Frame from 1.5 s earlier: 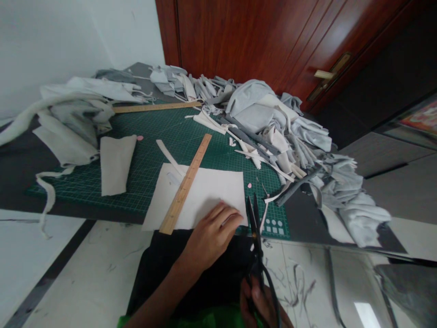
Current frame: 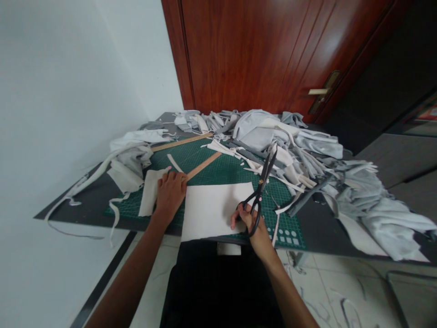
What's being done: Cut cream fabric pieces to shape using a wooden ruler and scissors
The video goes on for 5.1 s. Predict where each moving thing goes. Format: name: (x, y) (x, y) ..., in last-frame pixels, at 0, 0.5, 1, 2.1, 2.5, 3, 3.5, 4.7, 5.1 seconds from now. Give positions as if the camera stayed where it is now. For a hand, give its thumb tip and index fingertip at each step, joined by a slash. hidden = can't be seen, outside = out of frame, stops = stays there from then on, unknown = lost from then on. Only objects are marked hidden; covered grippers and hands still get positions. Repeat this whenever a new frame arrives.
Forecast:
black tailor's scissors: (261, 187) (272, 183) (262, 159) (258, 167) (261, 166) (255, 171) stops
rectangular cream fabric piece: (218, 211) (221, 213) (226, 199) (238, 186) (239, 187) (241, 189) stops
left hand: (185, 181)/(186, 179) (194, 199)/(188, 191) (202, 172)/(200, 174) (222, 165)/(222, 172) (224, 167)/(224, 173) (227, 170)/(226, 174) stops
right hand: (240, 207)/(237, 219) (250, 203)/(247, 206) (253, 173)/(256, 171) (268, 172)/(270, 168) (273, 172)/(276, 168) (269, 176)/(271, 171) (266, 177)/(270, 173) stops

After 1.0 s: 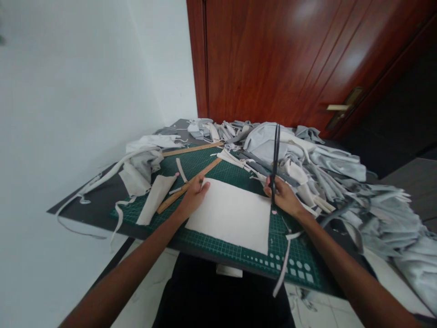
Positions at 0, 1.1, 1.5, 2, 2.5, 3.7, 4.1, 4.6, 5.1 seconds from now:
black tailor's scissors: (274, 175) (270, 183) (274, 183) (266, 186) stops
rectangular cream fabric piece: (232, 214) (247, 201) (248, 202) (250, 205) stops
left hand: (210, 183)/(208, 184) (231, 177)/(230, 184) (234, 179)/(232, 185) (236, 183)/(235, 187) (237, 185)/(237, 188) (237, 185)/(236, 188) (237, 185)/(236, 189) (238, 186)/(233, 192) (237, 186)/(233, 193)
right hand: (264, 189)/(268, 187) (281, 189)/(283, 185) (286, 190)/(290, 187) (281, 194)/(284, 188) (278, 194)/(283, 191) stops

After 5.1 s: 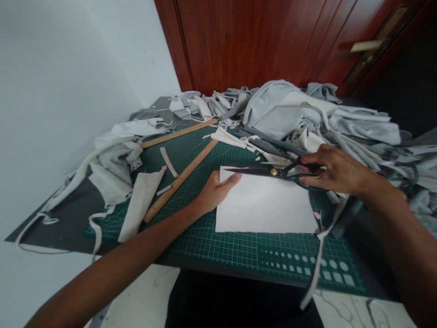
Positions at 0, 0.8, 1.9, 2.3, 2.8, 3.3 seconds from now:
rectangular cream fabric piece: (264, 201) (264, 201) (265, 207) (265, 207) (264, 210) (264, 211)
left hand: (241, 175)/(236, 183) (242, 174)/(236, 184) (241, 180)/(231, 191) (241, 180)/(230, 193) (241, 183)/(239, 190) (242, 183)/(240, 190)

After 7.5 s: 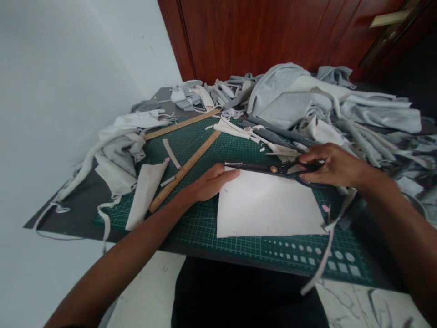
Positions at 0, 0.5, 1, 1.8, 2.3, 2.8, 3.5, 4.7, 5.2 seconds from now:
black tailor's scissors: hidden hidden (300, 147) (298, 143) (294, 140) (302, 136) (314, 131) (301, 143) (375, 92)
rectangular cream fabric piece: (268, 202) (268, 203) (267, 199) (255, 187) (240, 171) (238, 169) (234, 163) (207, 158) (205, 169)
left hand: (240, 172)/(227, 186) (241, 172)/(227, 186) (239, 167)/(252, 172) (235, 154)/(239, 148) (218, 141)/(221, 140) (213, 140)/(215, 141) (205, 135)/(207, 138) (178, 124)/(183, 129) (178, 129)/(183, 132)

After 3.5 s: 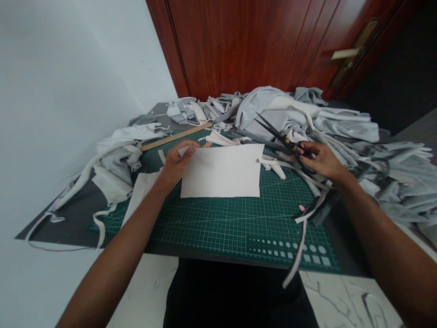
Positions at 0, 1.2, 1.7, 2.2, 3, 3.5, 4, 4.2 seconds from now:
black tailor's scissors: (288, 143) (280, 153) (320, 116) (285, 166) (272, 176) stops
rectangular cream fabric piece: (223, 171) (199, 167) (197, 177) (202, 185) (201, 180) (205, 183) stops
left hand: (196, 147)/(198, 150) (172, 138)/(177, 142) (172, 142)/(177, 144) (186, 149)/(191, 151) (180, 144)/(181, 148) (183, 146)/(184, 151) stops
right hand: (291, 158)/(304, 159) (288, 164)/(297, 163) (317, 145)/(303, 164) (296, 190)/(295, 192) (288, 187)/(293, 185) stops

